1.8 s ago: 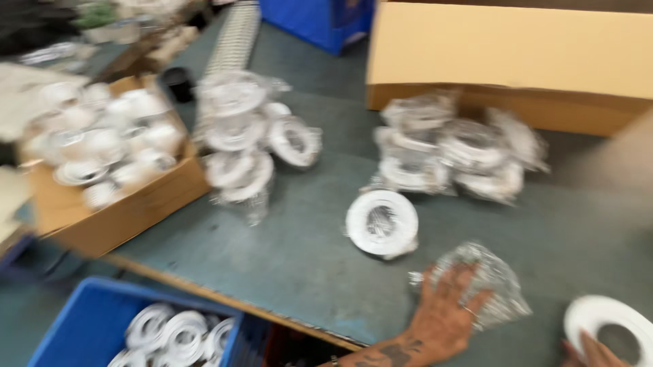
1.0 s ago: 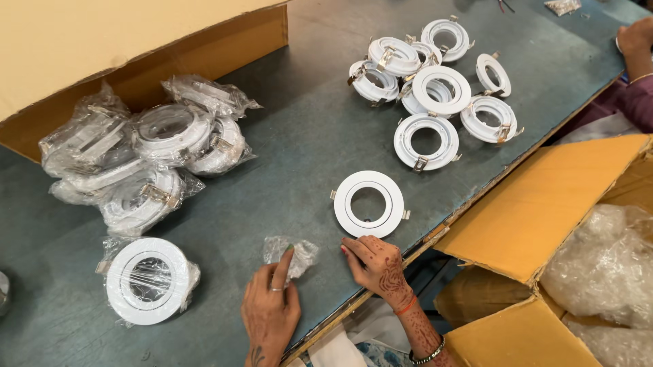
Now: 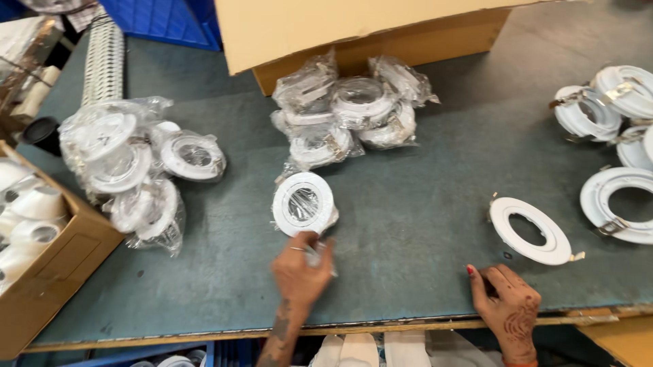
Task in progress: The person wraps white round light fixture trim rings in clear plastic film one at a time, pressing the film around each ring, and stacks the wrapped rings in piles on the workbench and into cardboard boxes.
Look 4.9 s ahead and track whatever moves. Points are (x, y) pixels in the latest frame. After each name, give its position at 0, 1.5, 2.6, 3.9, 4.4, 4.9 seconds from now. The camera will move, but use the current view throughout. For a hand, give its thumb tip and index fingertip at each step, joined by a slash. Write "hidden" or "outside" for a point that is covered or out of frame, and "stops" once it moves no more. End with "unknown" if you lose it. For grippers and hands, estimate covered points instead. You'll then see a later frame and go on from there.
white trim ring with spring clips: (303, 204) (412, 256) (396, 270) (409, 309) (416, 326) (399, 287)
crumpled clear plastic bag: (316, 255) (365, 288) (357, 311) hidden hidden hidden
clear plastic bag: (304, 204) (413, 254) (388, 264) (425, 300) (435, 311) (408, 276)
left hand: (330, 243)/(314, 241) (378, 258)/(378, 239) (370, 272)/(366, 259) (379, 293)/(383, 284) (384, 313)/(393, 303) (379, 278)/(383, 264)
right hand: (471, 267)/(480, 279) (440, 305)/(439, 306) (427, 281)/(438, 294) (479, 299)/(481, 291) (499, 300)/(501, 298) (466, 292)/(475, 281)

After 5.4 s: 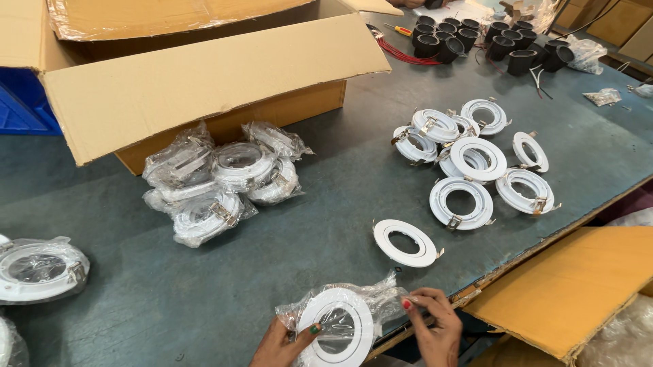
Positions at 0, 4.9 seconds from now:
white trim ring with spring clips: (335, 328) (380, 266)
clear plastic bag: (345, 314) (363, 271)
left hand: (315, 326)/(309, 311) (334, 272)/(341, 265)

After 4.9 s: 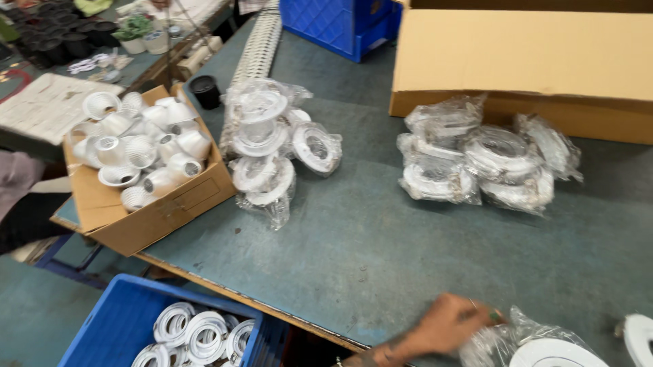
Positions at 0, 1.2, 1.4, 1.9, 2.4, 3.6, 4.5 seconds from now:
white trim ring with spring clips: (556, 358) outside outside outside outside outside outside
crumpled clear plastic bag: hidden outside outside outside outside (310, 230) outside
clear plastic bag: (525, 342) outside outside outside outside (344, 215) (458, 347)
left hand: (490, 313)/(501, 313) (465, 360)/(462, 358) (455, 344)/(451, 354) outside (455, 355)/(450, 354) (329, 234)/(327, 231) (447, 354)/(452, 362)

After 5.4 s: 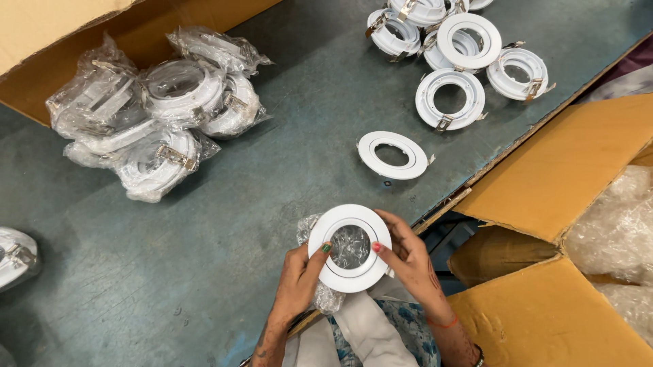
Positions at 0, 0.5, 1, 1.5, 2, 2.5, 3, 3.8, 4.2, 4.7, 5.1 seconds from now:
white trim ring with spring clips: (393, 155) (393, 155) (393, 155) (393, 155) (393, 155) (393, 155) (393, 155) (393, 155) (382, 151) (383, 91) (395, 90)
white trim ring with spring clips: (350, 248) (360, 265) (359, 264) (360, 264) (365, 274) (368, 274) (400, 242) (387, 155) (382, 146) (384, 85) (394, 82)
crumpled clear plastic bag: (326, 297) (326, 305) (325, 304) (325, 304) (327, 311) (327, 311) (326, 292) (326, 282) (328, 277) (327, 273) (327, 270)
clear plastic bag: (329, 241) (339, 249) (339, 249) (339, 249) (339, 248) (342, 253) (332, 245) (330, 240) (328, 240) (337, 239) (329, 233)
left hand: (326, 247)/(333, 256) (338, 255)/(339, 262) (335, 253)/(339, 261) (336, 254)/(340, 262) (348, 268)/(348, 265) (347, 262)/(347, 264) (327, 246)/(332, 256) (326, 246)/(329, 254) (327, 248)/(328, 254) (338, 248)/(336, 253) (328, 244)/(328, 242)
right hand: (375, 246)/(374, 216) (369, 237)/(394, 244) (399, 221)/(382, 238) (398, 233)/(375, 238) (389, 236)/(377, 252) (406, 224)/(376, 246) (434, 272)/(405, 232) (362, 179)/(367, 150) (362, 176)/(370, 164) (366, 111)/(371, 82) (341, 232)/(337, 193)

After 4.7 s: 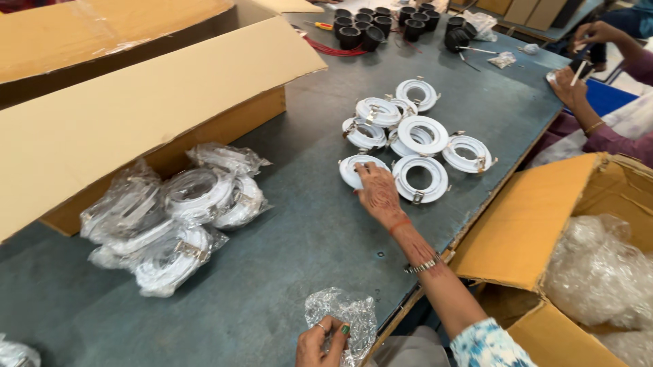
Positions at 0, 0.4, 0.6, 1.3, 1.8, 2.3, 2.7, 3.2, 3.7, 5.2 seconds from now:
white trim ring with spring clips: (122, 204) (122, 204) (122, 204) (122, 204) (122, 204) (140, 197) (131, 194) (52, 229) (65, 325) (316, 323)
white trim ring in clear plastic: hidden hidden hidden hidden hidden hidden hidden (91, 283) (150, 282) (143, 307)
crumpled clear plastic bag: (336, 358) (335, 353) (335, 349) hidden hidden hidden hidden hidden (134, 363) outside
clear plastic bag: (341, 318) (332, 312) (324, 328) hidden hidden hidden hidden hidden hidden hidden
clear plastic bag: (122, 201) (122, 201) (122, 201) (122, 201) (122, 201) (141, 194) (130, 192) (52, 229) (71, 326) (329, 316)
left hand: (343, 327)/(342, 334) (333, 324)/(333, 323) (315, 316)/(311, 306) unknown
right hand: (352, 192)/(353, 168) (345, 307)/(336, 268) (342, 360)/(324, 308) (359, 319)/(353, 291) (406, 346)/(396, 325) (338, 291)/(334, 284) (332, 293)/(330, 293) (345, 289)/(342, 290) (352, 282)/(348, 280) (413, 286)/(419, 261)

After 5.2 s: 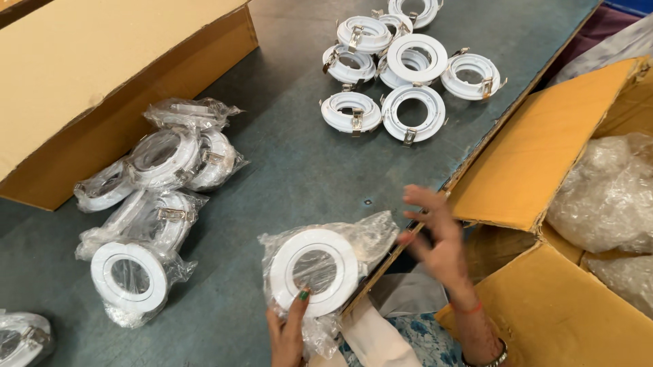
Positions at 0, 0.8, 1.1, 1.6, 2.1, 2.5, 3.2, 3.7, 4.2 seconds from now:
white trim ring with spring clips: (313, 271) (318, 289) (328, 286) (340, 283) (317, 259) (348, 260) (395, 249) (325, 253) (327, 253)
crumpled clear plastic bag: (320, 336) (320, 354) (328, 344) (338, 341) (329, 317) (348, 319) (167, 323) (317, 308) (331, 308)
clear plastic bag: (326, 263) (338, 260) (344, 261) (355, 255) (349, 268) (374, 266) (194, 264) (277, 230) (282, 230)
left hand: (304, 297)/(296, 286) (304, 311)/(298, 297) (316, 307)/(316, 293) (331, 302)/(334, 291) (304, 283)/(311, 275) (324, 277)/(336, 272) (175, 306)/(176, 290) (309, 260)/(308, 254) (313, 265)/(306, 258)
right hand: (405, 231)/(412, 205) (409, 233)/(410, 231) (383, 255)/(385, 259) (423, 231)/(407, 239) (418, 305)/(413, 309) (412, 263)/(400, 253) (426, 238)/(414, 218) (358, 246)/(356, 220) (329, 285)/(311, 238)

